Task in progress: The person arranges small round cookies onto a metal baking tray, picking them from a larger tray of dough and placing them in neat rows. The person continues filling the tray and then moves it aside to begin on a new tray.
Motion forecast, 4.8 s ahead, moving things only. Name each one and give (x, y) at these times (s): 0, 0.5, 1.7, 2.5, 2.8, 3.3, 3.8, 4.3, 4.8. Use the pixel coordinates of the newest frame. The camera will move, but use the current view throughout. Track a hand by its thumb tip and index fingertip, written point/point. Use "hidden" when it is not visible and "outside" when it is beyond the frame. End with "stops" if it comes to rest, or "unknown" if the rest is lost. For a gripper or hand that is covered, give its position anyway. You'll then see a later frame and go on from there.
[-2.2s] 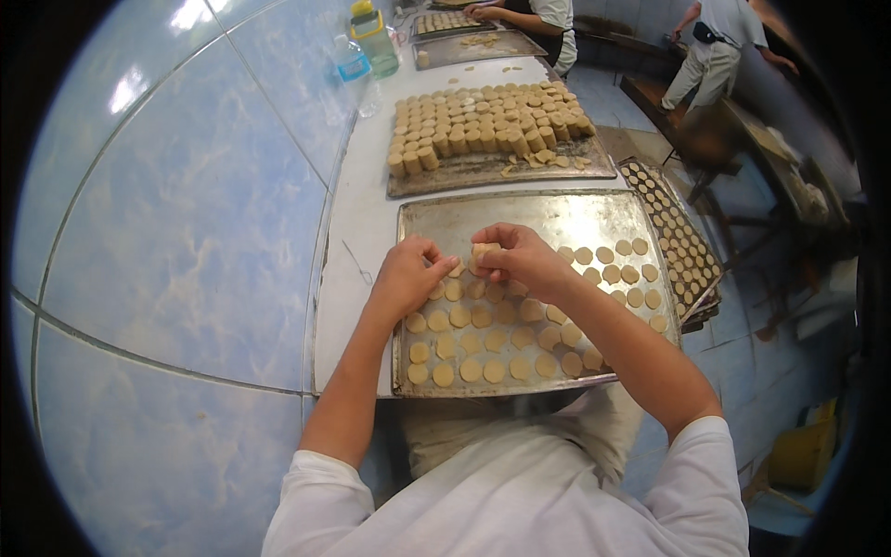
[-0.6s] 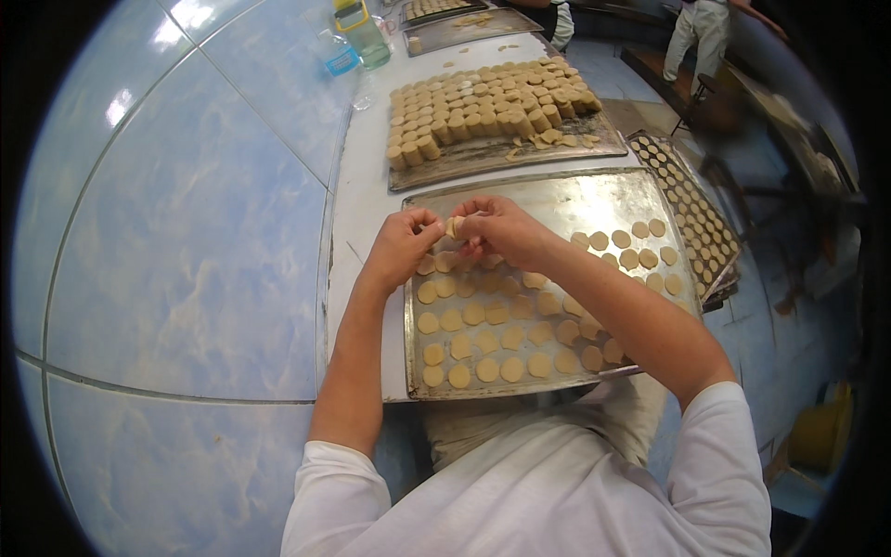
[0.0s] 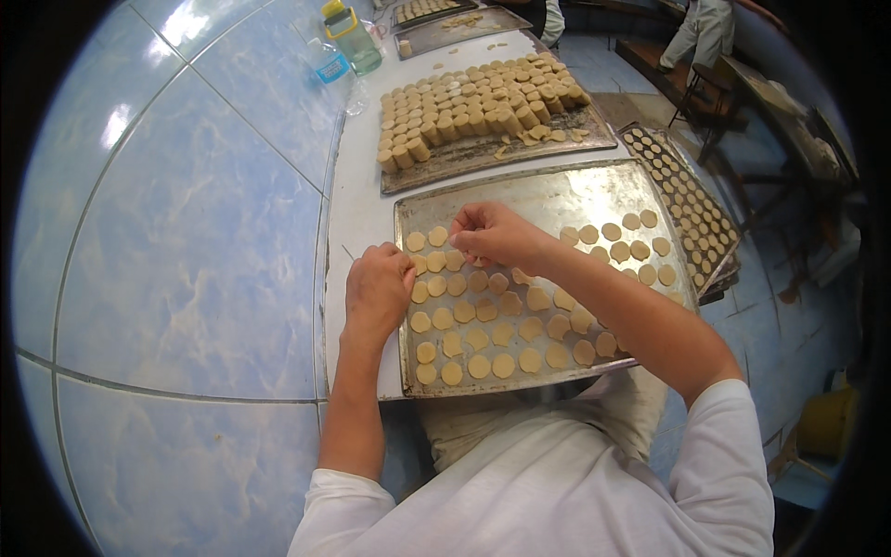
small stack of dough rounds: (458, 237) (439, 255) (486, 204) (498, 213) (492, 216) (532, 201) (544, 210) (561, 210) (572, 207)
left hand: (413, 270)/(410, 267) (410, 259)/(410, 264) (422, 256)/(415, 257) (475, 211)/(474, 219) (487, 218)/(479, 224) (479, 211)/(464, 214) (532, 212)/(523, 217) (557, 207)/(544, 208) (565, 204)/(552, 210)
right hand: (451, 240)/(455, 239) (430, 263)/(437, 266) (477, 216)/(470, 208) (494, 212)/(493, 217) (494, 215)/(498, 219) (524, 216)/(514, 203) (542, 223)/(539, 202) (560, 209)/(554, 202) (576, 208)/(569, 202)

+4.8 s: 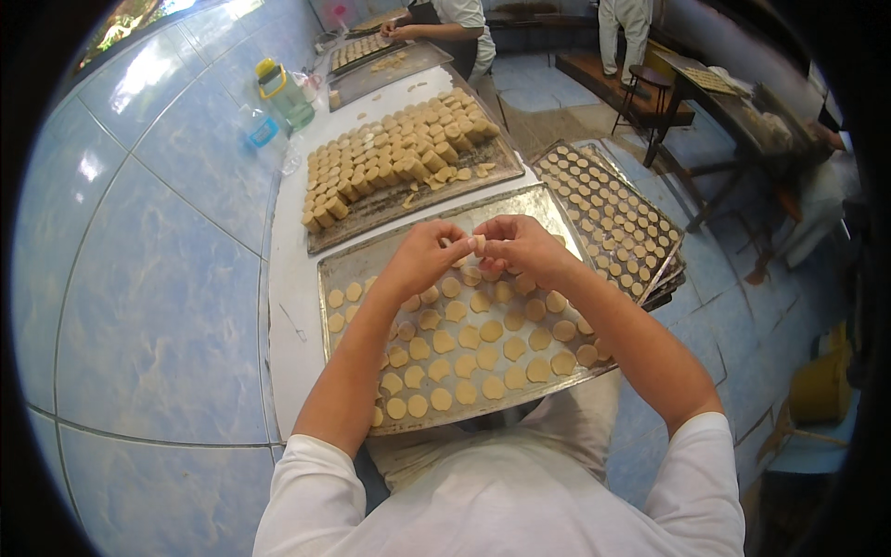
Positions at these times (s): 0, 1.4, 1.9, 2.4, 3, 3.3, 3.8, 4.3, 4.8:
small stack of dough rounds: (477, 245) (532, 232) (553, 228) hidden hidden hidden hidden hidden hidden
small stack of dough rounds: hidden hidden hidden hidden hidden hidden (368, 200) (385, 247) (562, 190)
left hand: (469, 244)/(460, 250) (510, 229)/(501, 232) (524, 222)/(513, 220) (457, 228)/(446, 229) (331, 241)/(326, 233) (317, 245)/(309, 235) (337, 247)/(327, 233) (369, 247)/(371, 248) (497, 221)/(492, 220)
right hand: (480, 246)/(477, 239) (531, 229)/(535, 234) (551, 221)/(553, 229) (521, 239)/(523, 237) (472, 225)/(472, 214) (394, 196)/(392, 181) (364, 210)/(366, 188) (382, 239)/(383, 237) (560, 190)/(556, 179)

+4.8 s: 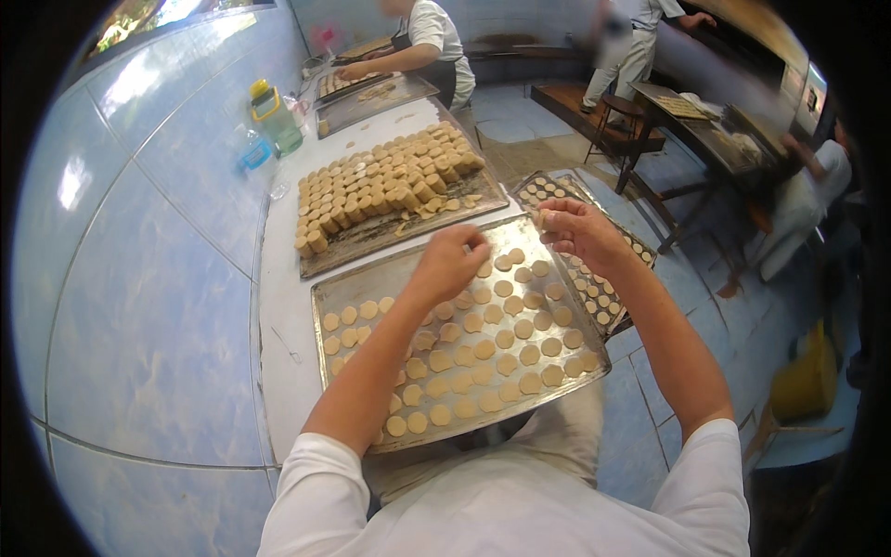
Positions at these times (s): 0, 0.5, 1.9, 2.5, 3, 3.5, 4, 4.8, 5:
small stack of dough rounds: (546, 219) (537, 237) (537, 227) (545, 229) (523, 233) (506, 240) (495, 241) (449, 255) (438, 258)
left hand: (486, 248)/(481, 247) (532, 235)/(524, 238) (499, 217)/(501, 223) (512, 223)/(498, 224) (502, 236)/(492, 242) (493, 238)/(486, 244) (470, 244)/(461, 251) (428, 261)/(419, 267) (429, 260)/(421, 268)
right hand: (544, 219)/(540, 209) (538, 233)/(535, 228) (533, 228)/(533, 219) (540, 224)/(539, 219) (521, 234)/(519, 226) (505, 237)/(504, 233) (488, 241)/(486, 235) (442, 254)/(443, 250) (434, 260)/(434, 253)

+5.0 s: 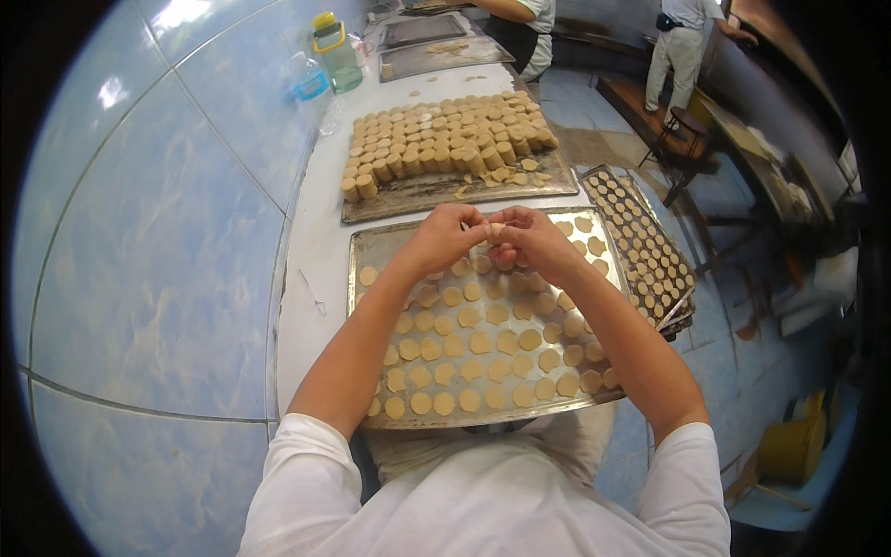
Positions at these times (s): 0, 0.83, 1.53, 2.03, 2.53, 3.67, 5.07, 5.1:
metal baking tray: (489, 316) (489, 316) (489, 316) (489, 316) (489, 316) (504, 323) (675, 246) (670, 245)
small stack of dough rounds: (497, 231) (451, 239) (418, 242) (404, 248) hidden hidden hidden hidden
left hand: (488, 231)/(475, 238) (439, 237)/(433, 241) (407, 245)/(401, 251) (379, 245)/(372, 249) (357, 246)/(350, 247) (341, 354)/(334, 363) (477, 255)/(487, 264) (477, 254)/(487, 264)
right hand: (493, 233)/(492, 225) (449, 238)/(451, 233) (418, 243)/(421, 229) (400, 244)/(405, 242) (477, 370)/(462, 364) (636, 375)/(633, 373) (646, 314)/(648, 304) (640, 315)/(641, 306)

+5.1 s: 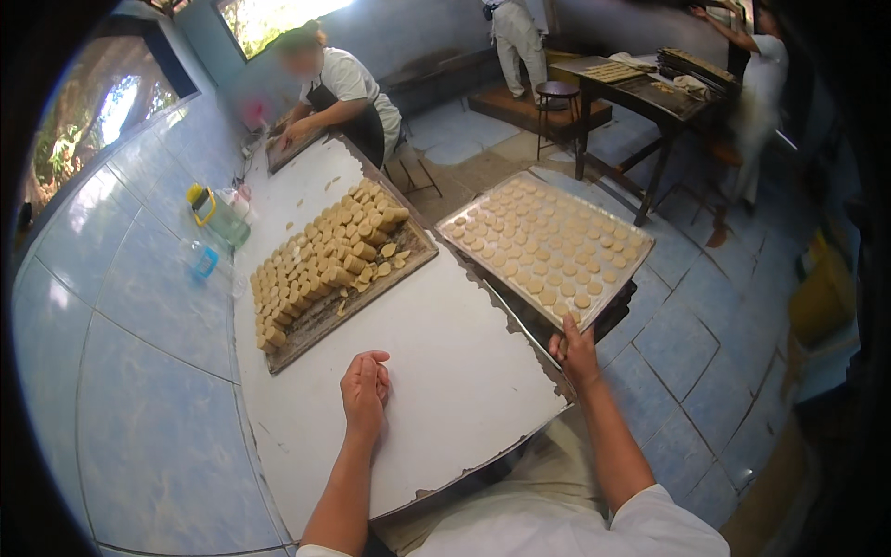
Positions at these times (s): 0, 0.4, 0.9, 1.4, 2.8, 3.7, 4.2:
metal baking tray: (546, 244) (475, 278) stops
broken dough scraps: (381, 263) (381, 263) (381, 263) (381, 263) (387, 253) stops
left hand: (369, 356)/(387, 357) (392, 345)/(404, 349) (355, 333)/(358, 335) (366, 332)/(368, 332) stops
right hand: (568, 316)/(570, 303) (602, 336)/(609, 335) (390, 264)/(380, 251) (348, 231)/(345, 219) (368, 288)/(368, 285) (367, 274)/(386, 247) (383, 259)/(383, 245)

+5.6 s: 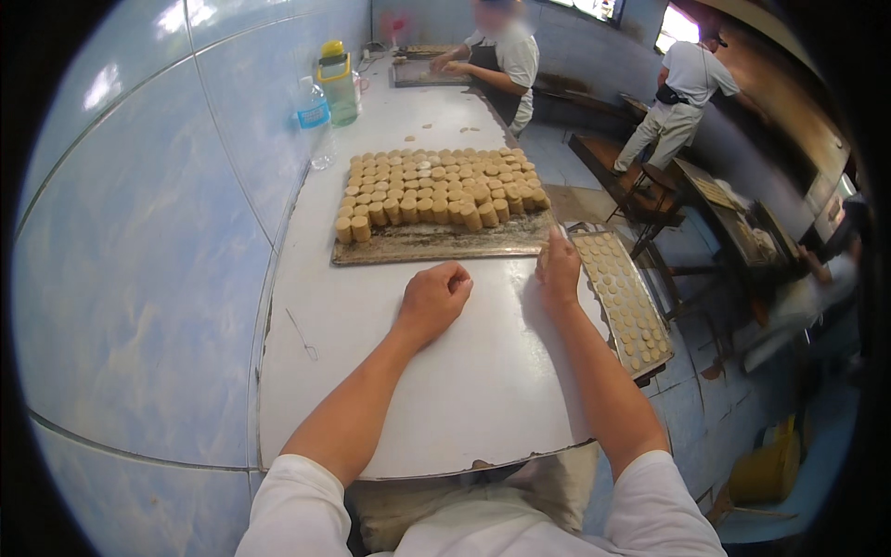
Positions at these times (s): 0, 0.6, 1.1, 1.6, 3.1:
broken dough scraps: (551, 246) (537, 219) (519, 170) (503, 177) hidden
left hand: (466, 283)/(461, 284) (468, 283)/(464, 284) (472, 284)/(468, 287) (470, 281)/(466, 284) (424, 278)/(418, 274)
right hand: (551, 231)/(546, 248) (528, 215)/(528, 208) (511, 174)/(519, 171) (497, 176)/(509, 167) (526, 218)/(513, 228)

